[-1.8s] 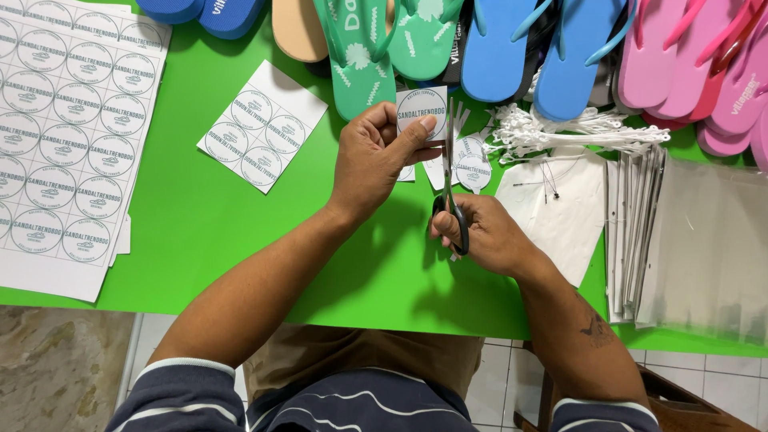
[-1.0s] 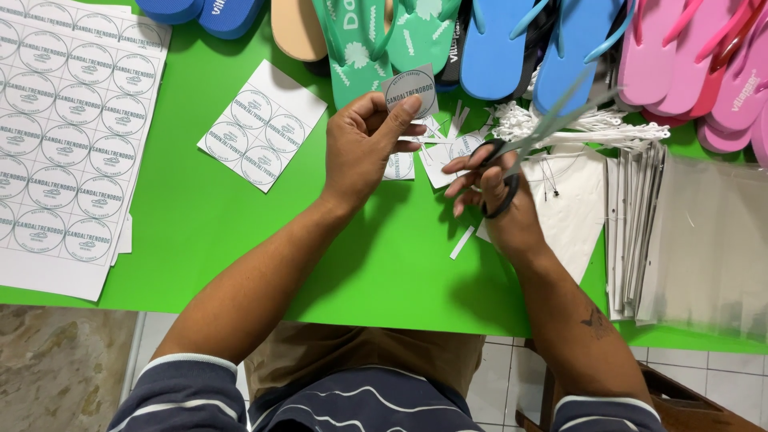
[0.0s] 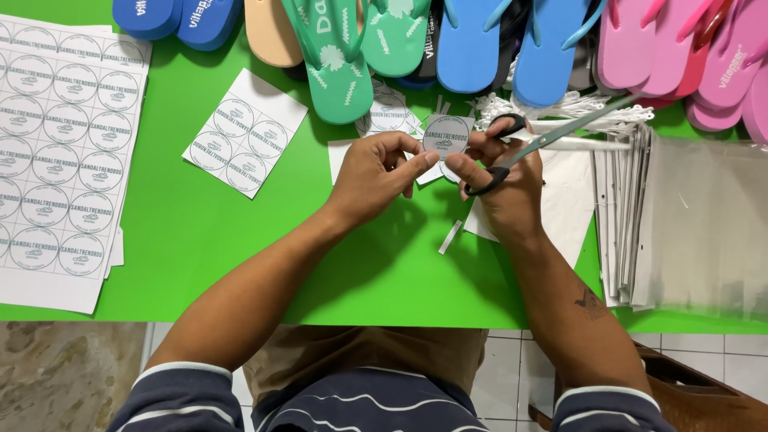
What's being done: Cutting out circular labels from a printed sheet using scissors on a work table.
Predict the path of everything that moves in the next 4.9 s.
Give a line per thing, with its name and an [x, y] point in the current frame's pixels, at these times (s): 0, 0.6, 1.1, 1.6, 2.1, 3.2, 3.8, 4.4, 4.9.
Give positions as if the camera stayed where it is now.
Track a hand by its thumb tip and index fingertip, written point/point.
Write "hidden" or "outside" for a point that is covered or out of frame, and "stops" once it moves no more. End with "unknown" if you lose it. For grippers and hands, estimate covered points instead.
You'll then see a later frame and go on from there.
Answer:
black-handled scissors: [535, 144] [515, 123] [515, 119] [514, 119] [512, 119] [520, 116] [545, 113] [501, 126] [497, 133]
paper label with round logo: [446, 137] [437, 125] [445, 123] [443, 125] [419, 110] [384, 110] hidden hidden hidden
paper label with round logo and wide blank margin: [340, 158] [340, 158] [340, 158] [340, 158] [340, 158] [375, 194] [384, 111] [419, 135] [389, 105]
green flip-flop with white print: [332, 56] [332, 56] [333, 54] [326, 21] stops
left hand: [433, 155]/[429, 162] [426, 144]/[421, 150] [353, 124]/[366, 80] [332, 82]/[316, 49] [403, 128]/[403, 130] [377, 206]/[364, 174] [382, 113]/[371, 104] [415, 139]/[409, 133] [390, 106]/[385, 116]
right hand: [450, 156]/[490, 134] [461, 142]/[497, 133] [460, 144]/[500, 137] [460, 145]/[498, 138] [461, 139]/[494, 134] [471, 131]/[503, 129] [498, 116]/[517, 123] [456, 142]/[490, 132] [474, 154]/[442, 156]

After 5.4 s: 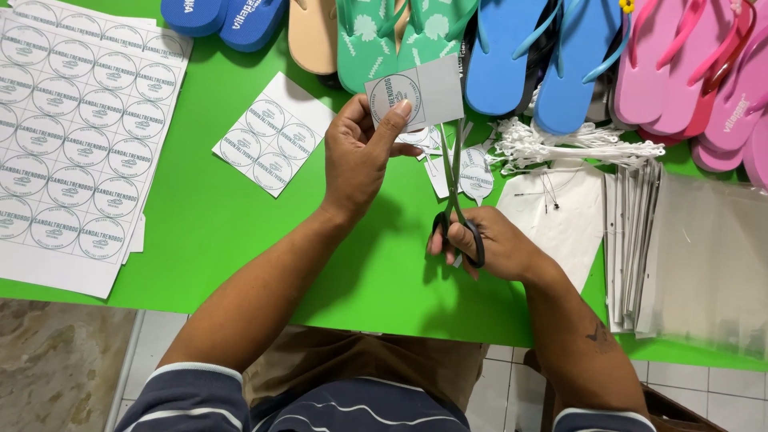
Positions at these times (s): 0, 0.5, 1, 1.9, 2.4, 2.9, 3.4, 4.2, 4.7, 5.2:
paper label with round logo and wide blank margin: [409, 96] [426, 123] [423, 125] [425, 126] [425, 125] [424, 125] [421, 126] [415, 130] stops
left hand: [406, 102]/[400, 111] [429, 124]/[425, 131] [424, 129]/[419, 136] [430, 126]/[424, 133] [428, 126]/[422, 131] [426, 125]/[421, 131] [420, 114]/[416, 122] [420, 119]/[417, 130] [422, 122]/[417, 131] [425, 122]/[420, 133]
right hand: [444, 223]/[436, 250] [432, 227]/[435, 249] [433, 225]/[436, 248] [430, 222]/[437, 249] stops

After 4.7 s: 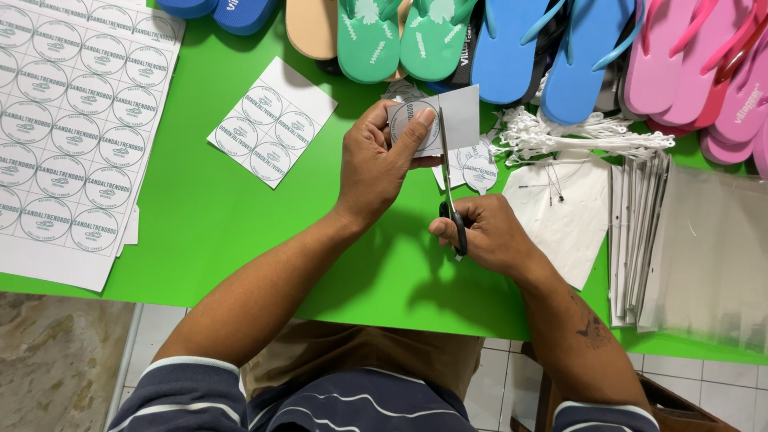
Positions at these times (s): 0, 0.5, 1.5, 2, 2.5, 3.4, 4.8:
black-handled scissors: [448, 190] [449, 188] [451, 186] [452, 185] [551, 154] [556, 172] [455, 187]
paper label with round logo and wide blank margin: [424, 124] [426, 125] [428, 131] [430, 131] [448, 166] [450, 175] [423, 114]
left hand: [426, 112]/[420, 122] [429, 112]/[423, 123] [433, 119]/[429, 128] [436, 122]/[432, 129] [462, 159]/[450, 165] [470, 168]/[458, 170] [428, 116]/[420, 124]
right hand: [429, 220]/[443, 242] [428, 218]/[443, 241] [427, 217]/[443, 238] [430, 214]/[445, 238] [485, 165]/[490, 176] [474, 170]/[501, 176] [441, 218]/[439, 233]

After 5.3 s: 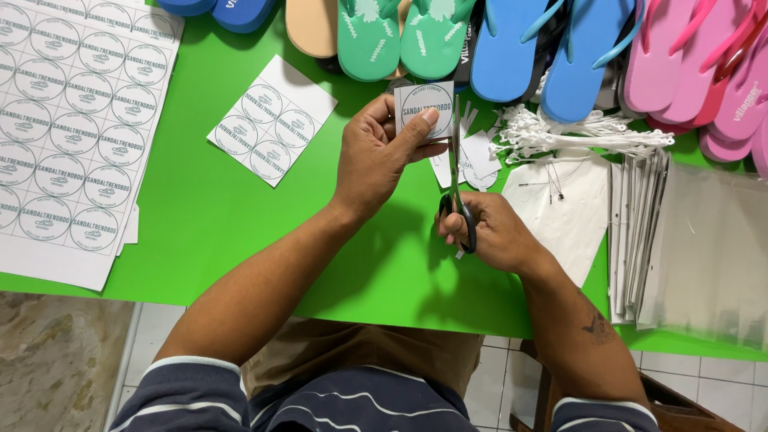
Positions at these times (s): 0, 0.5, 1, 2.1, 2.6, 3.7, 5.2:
black-handled scissors: [455, 185] [455, 185] [455, 183] [448, 184] [449, 184] [480, 164] [461, 183]
paper label with round logo and wide blank margin: [424, 112] [424, 112] [423, 110] [411, 116] [415, 119] [425, 128] [434, 110]
left hand: [430, 113]/[421, 119] [431, 113]/[423, 119] [433, 110]/[424, 116] [426, 106]/[424, 109] [429, 111]/[426, 112] [442, 118]/[436, 125] [450, 121]/[438, 128]
right hand: [442, 213]/[445, 232] [440, 212]/[443, 233] [437, 212]/[443, 234] [431, 216]/[444, 237] [432, 215]/[443, 235] [455, 193]/[449, 214] [441, 216]/[441, 232]

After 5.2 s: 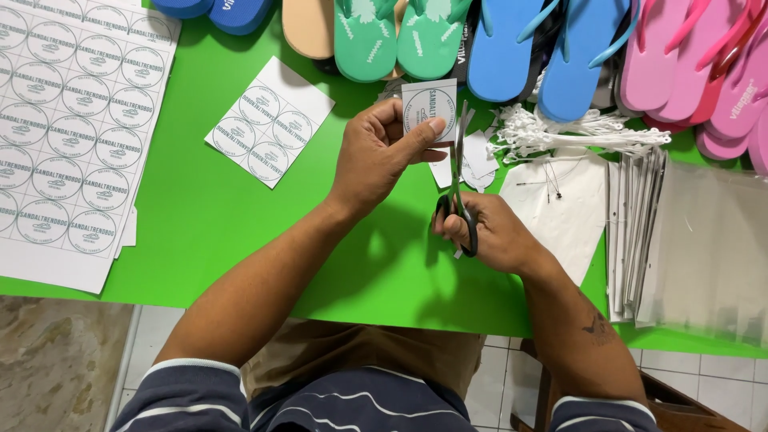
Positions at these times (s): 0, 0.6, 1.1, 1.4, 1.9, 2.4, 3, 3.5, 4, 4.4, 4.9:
black-handled scissors: [457, 182] [476, 165] [563, 162] [567, 157] [458, 182] [455, 184] [454, 184] [455, 184] [454, 181] [447, 184] [447, 184]
paper label with round logo and wide blank margin: [430, 110] [432, 117] [460, 158] [459, 149] [428, 106] [432, 112] [433, 112] [432, 112] [431, 110] [419, 117] [417, 120]
left hand: [445, 121]/[434, 128] [444, 127]/[431, 135] [455, 159]/[446, 157] [466, 159]/[451, 161] [438, 121]/[427, 127] [441, 124]/[427, 133] [443, 124]/[429, 133] [445, 121]/[431, 132] [441, 122]/[428, 132] [433, 110]/[425, 120] [428, 108]/[420, 121]
right hand: [438, 216]/[438, 232] [455, 198]/[438, 210] [478, 167]/[512, 152] [492, 160]/[506, 151] [442, 215]/[437, 231] [439, 211]/[440, 232] [441, 211]/[442, 231] [439, 210]/[442, 232] [435, 211]/[443, 234] [431, 214]/[439, 237] [427, 216]/[439, 238]

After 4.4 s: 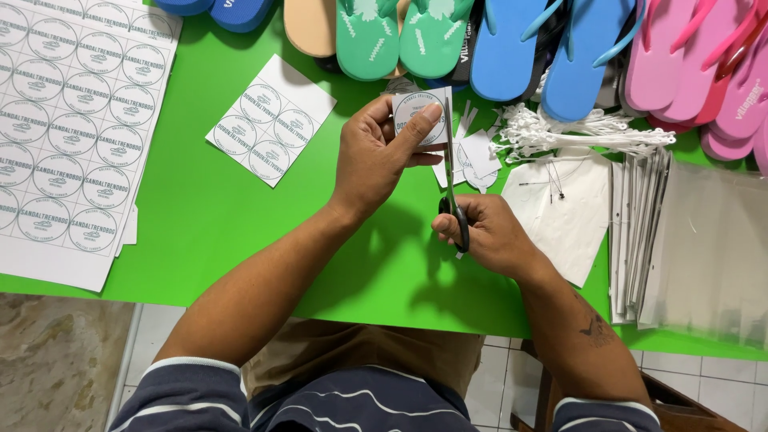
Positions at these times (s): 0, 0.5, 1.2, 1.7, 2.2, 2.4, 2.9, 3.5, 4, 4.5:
black-handled scissors: [450, 184] [449, 184] [451, 183] [493, 161] [546, 154] [546, 152] [576, 157] [564, 150] stops
paper label with round logo and wide blank margin: [422, 116] [420, 119] [425, 125] [430, 129] [447, 167] [453, 161] [482, 148] [466, 136] [417, 101] [415, 111]
left hand: [436, 109]/[428, 119] [432, 108]/[423, 120] [435, 114]/[426, 128] [448, 120]/[437, 133] [466, 175]/[452, 174] [462, 157]/[453, 152] [457, 129]/[451, 135] [453, 136]/[443, 138] [404, 92]/[396, 109] [400, 90]/[391, 103]
right hand: [433, 214]/[442, 237] [430, 216]/[441, 239] [431, 213]/[441, 235] [463, 183]/[454, 204] [472, 168]/[505, 151] [471, 169]/[503, 156] [506, 148]/[540, 146] [495, 149]/[515, 147] [490, 158]/[518, 151] [492, 157]/[521, 153]

